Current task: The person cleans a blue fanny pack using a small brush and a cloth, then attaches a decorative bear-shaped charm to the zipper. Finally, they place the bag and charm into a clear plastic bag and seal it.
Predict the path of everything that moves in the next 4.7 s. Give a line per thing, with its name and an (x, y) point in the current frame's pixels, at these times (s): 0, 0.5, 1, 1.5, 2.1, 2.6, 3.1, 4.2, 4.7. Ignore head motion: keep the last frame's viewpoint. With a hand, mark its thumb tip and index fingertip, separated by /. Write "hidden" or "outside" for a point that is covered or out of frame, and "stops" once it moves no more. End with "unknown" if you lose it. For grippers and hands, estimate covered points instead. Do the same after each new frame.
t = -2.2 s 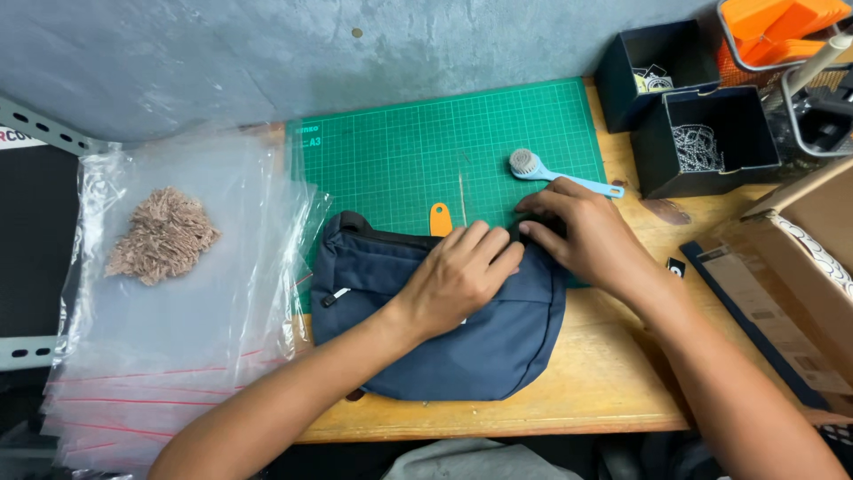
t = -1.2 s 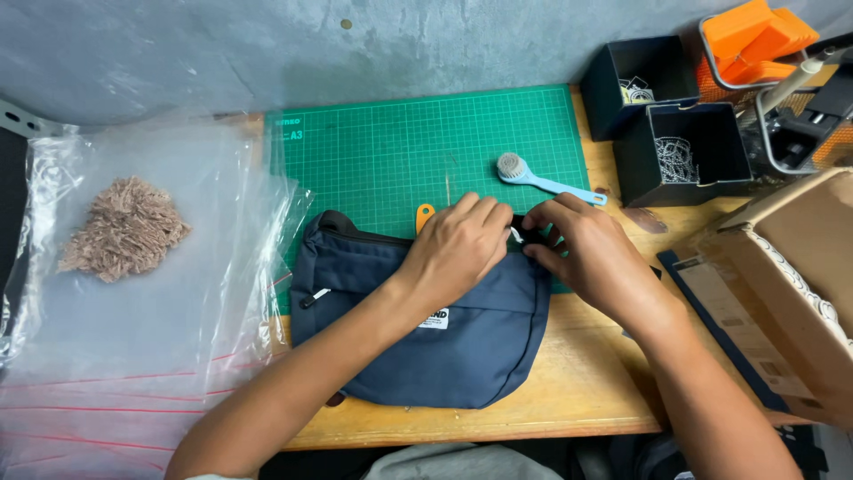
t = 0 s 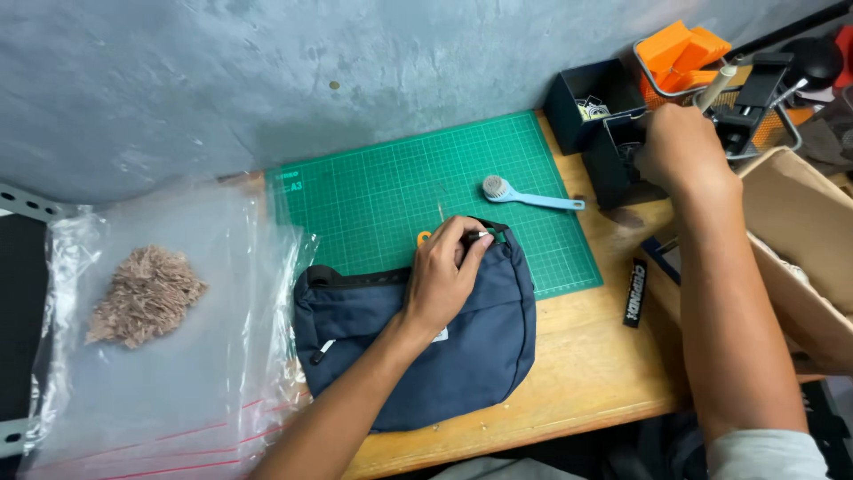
silver ball chain: hidden hidden (575, 167) (506, 226) stops
right hand: (660, 157)/(649, 150) (651, 128)/(646, 123) (559, 155)/(546, 157) (500, 233)/(495, 230) (514, 227)/(515, 225) (522, 229)/(517, 236) (517, 227)/(512, 233) (489, 238)/(493, 242) (486, 244)/(490, 246)

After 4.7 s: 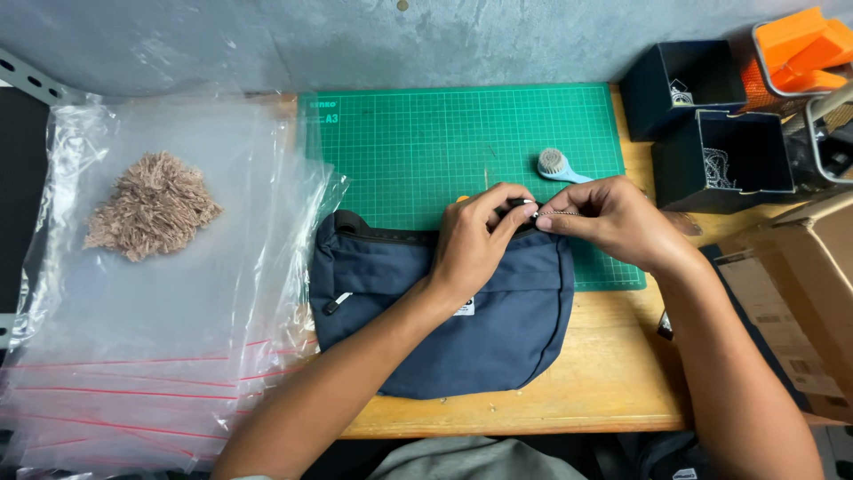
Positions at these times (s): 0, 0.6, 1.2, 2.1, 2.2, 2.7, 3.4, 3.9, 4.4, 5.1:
silver ball chain: (557, 211) (543, 212) (538, 215) (542, 211) (546, 221) (562, 247) (574, 246) (573, 238) (543, 213) (545, 213)
brown and white bear-shaped charm: hidden hidden hidden hidden hidden hidden outside (753, 223) (574, 253) (598, 289)
left hand: (531, 205)/(532, 200) (533, 224)/(522, 196) (525, 216)/(514, 192) (549, 229)/(555, 228) (554, 233)/(560, 234) (568, 246)/(584, 236) (564, 247)/(579, 236) (562, 234)/(568, 232) (541, 212)/(539, 224) (547, 215)/(549, 223)
right hand: (533, 223)/(537, 227) (541, 216)/(544, 223) (548, 221)/(545, 224) (557, 224)/(562, 225) (563, 234)/(569, 233) outside/(798, 256) outside (793, 218)/(797, 213) (570, 235)/(560, 202) (562, 250)/(550, 239)

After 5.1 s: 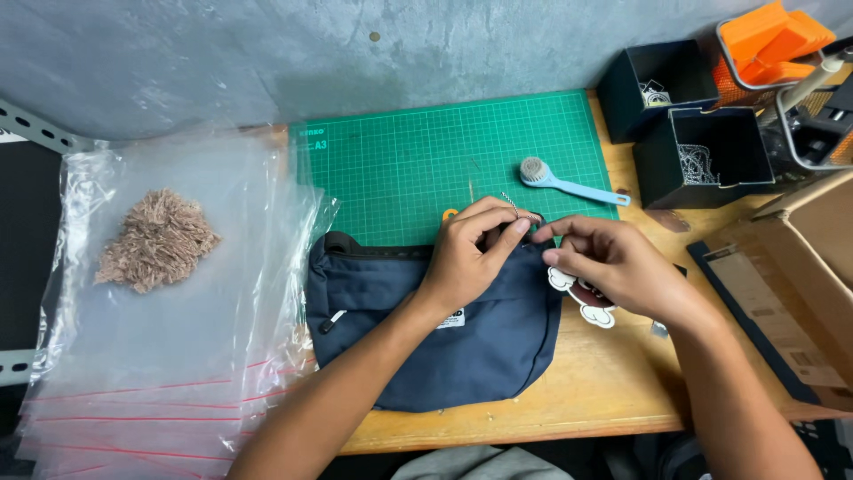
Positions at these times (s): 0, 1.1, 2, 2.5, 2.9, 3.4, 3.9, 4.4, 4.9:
silver ball chain: (525, 220) (537, 226) (537, 228) (536, 234) (528, 232) (522, 219) (541, 227) (535, 229) (532, 236)
brown and white bear-shaped charm: (584, 291) (551, 265) (543, 268) (542, 272) (535, 271) (525, 271) (528, 268) (521, 271) (515, 275)
left hand: (526, 222)/(529, 230) (538, 242)/(526, 250) (527, 236)/(524, 252) (533, 238)/(523, 253) (528, 238)/(508, 255) (510, 213)/(527, 215) (533, 237)/(549, 237) (529, 236)/(523, 258) (532, 228)/(536, 233)
right hand: (545, 255)/(534, 245) (550, 215)/(550, 219) (560, 232)/(556, 209) (557, 245)/(541, 202) (548, 266)/(547, 237) (534, 258)/(532, 250) (547, 229)/(552, 222) (536, 233)/(535, 211) (531, 243)/(536, 240)

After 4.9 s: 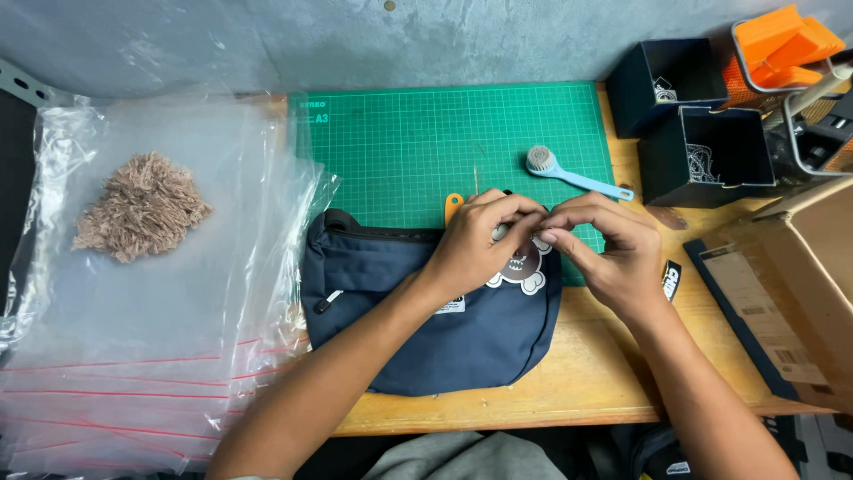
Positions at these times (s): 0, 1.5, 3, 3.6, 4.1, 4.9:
silver ball chain: (540, 224) (552, 222) (539, 208) (541, 208) (539, 206) (534, 213)
brown and white bear-shaped charm: (520, 263) (544, 256) (539, 251) (535, 248) (533, 247) (522, 252)
left hand: (540, 216)/(543, 222) (536, 210)/(546, 199) (522, 213)/(535, 204) (520, 216)/(539, 198) (517, 236)/(544, 203) (523, 215)/(527, 214)
right hand: (539, 231)/(545, 228) (567, 218)/(574, 223) (551, 204)/(557, 212) (544, 212)/(558, 210) (536, 211)/(549, 205) (533, 219)/(551, 219)

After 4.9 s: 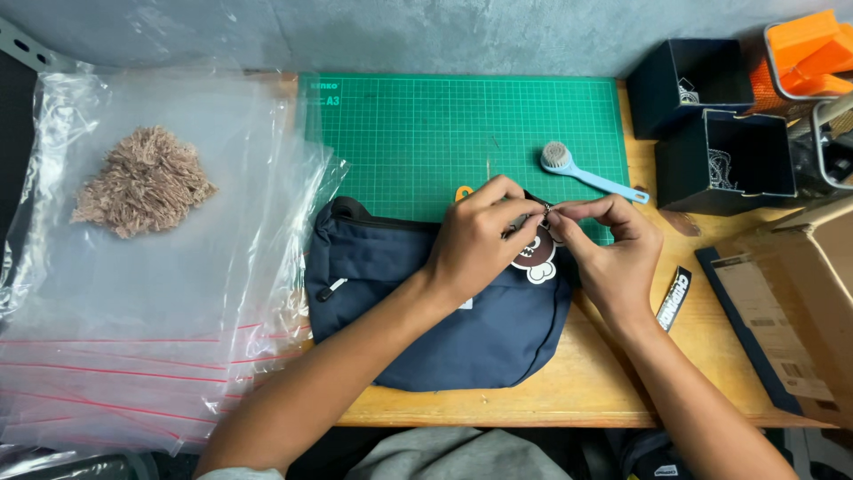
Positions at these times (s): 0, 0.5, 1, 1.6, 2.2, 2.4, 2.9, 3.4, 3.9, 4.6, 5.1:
navy blue fanny pack: (439, 301) (439, 300) (437, 301) (437, 302) (440, 301) (446, 302) (454, 308) (444, 238) (439, 244) (393, 250) (393, 250)
brown and white bear-shaped charm: (533, 249) (533, 258) (531, 254) (543, 253) (546, 253) (549, 246) (547, 265) (551, 200) stops
shaggy brown cloth: (144, 181) (144, 181) (144, 181) (144, 181) (144, 181) (144, 181) (144, 181) (144, 181) (144, 181) (168, 170) (66, 351)
left hand: (537, 211)/(542, 210) (524, 211)/(524, 219) (536, 215)/(532, 211) (538, 224)/(543, 211) (540, 229)/(543, 226) (537, 175)/(546, 170) (492, 387)/(475, 303) (485, 294)/(465, 229) (332, 354)/(334, 355) (192, 344)/(153, 318) (159, 376)/outside
right hand: (547, 215)/(565, 217) (541, 218)/(554, 214) (540, 218)/(556, 194) (547, 213)/(553, 208) (564, 206)/(570, 202) (543, 237)/(562, 193) (533, 270)/(532, 235) (494, 243)/(481, 196) (448, 270)/(444, 215) (196, 182)/(173, 163) (92, 376)/(73, 361)

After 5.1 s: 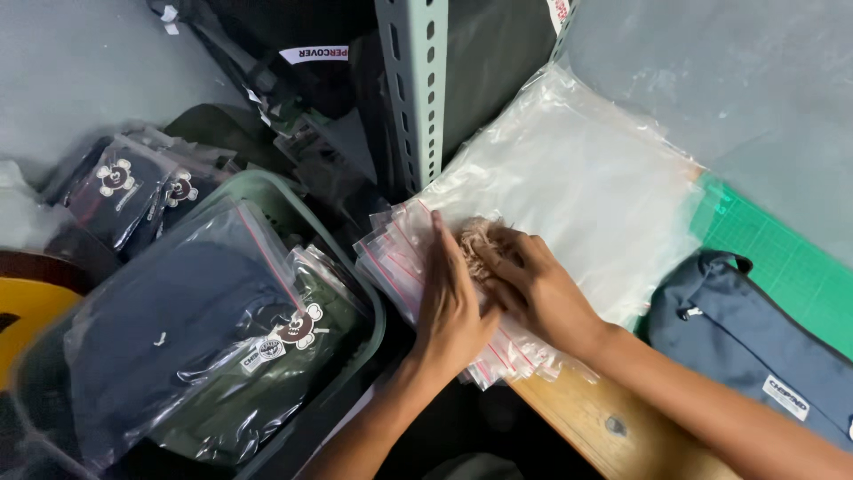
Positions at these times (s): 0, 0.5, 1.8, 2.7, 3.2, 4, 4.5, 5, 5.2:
navy blue fanny pack: (760, 367) (760, 367) (760, 367) (760, 367) (760, 367) (760, 367) (760, 367) (834, 395) outside
shaggy brown cloth: (488, 251) (532, 154) (630, 179) (680, 176) (573, 184) (602, 129) (715, 183) (741, 328) (752, 334)
left hand: (489, 303)/(444, 227) (513, 306)/(496, 241) (539, 309)/(526, 246) (545, 295)/(535, 239) (598, 302)/(623, 256) (548, 340)/(514, 272) (547, 338)/(516, 274) (568, 361)/(561, 289) (549, 337)/(561, 288)
right hand: (488, 278)/(481, 258) (529, 171)/(527, 156) (617, 200)/(609, 173) (675, 167)/(690, 175) (586, 188)/(580, 166) (606, 112)/(622, 130) (707, 180)/(711, 179) (753, 319)/(757, 309) (767, 336)/(765, 314)

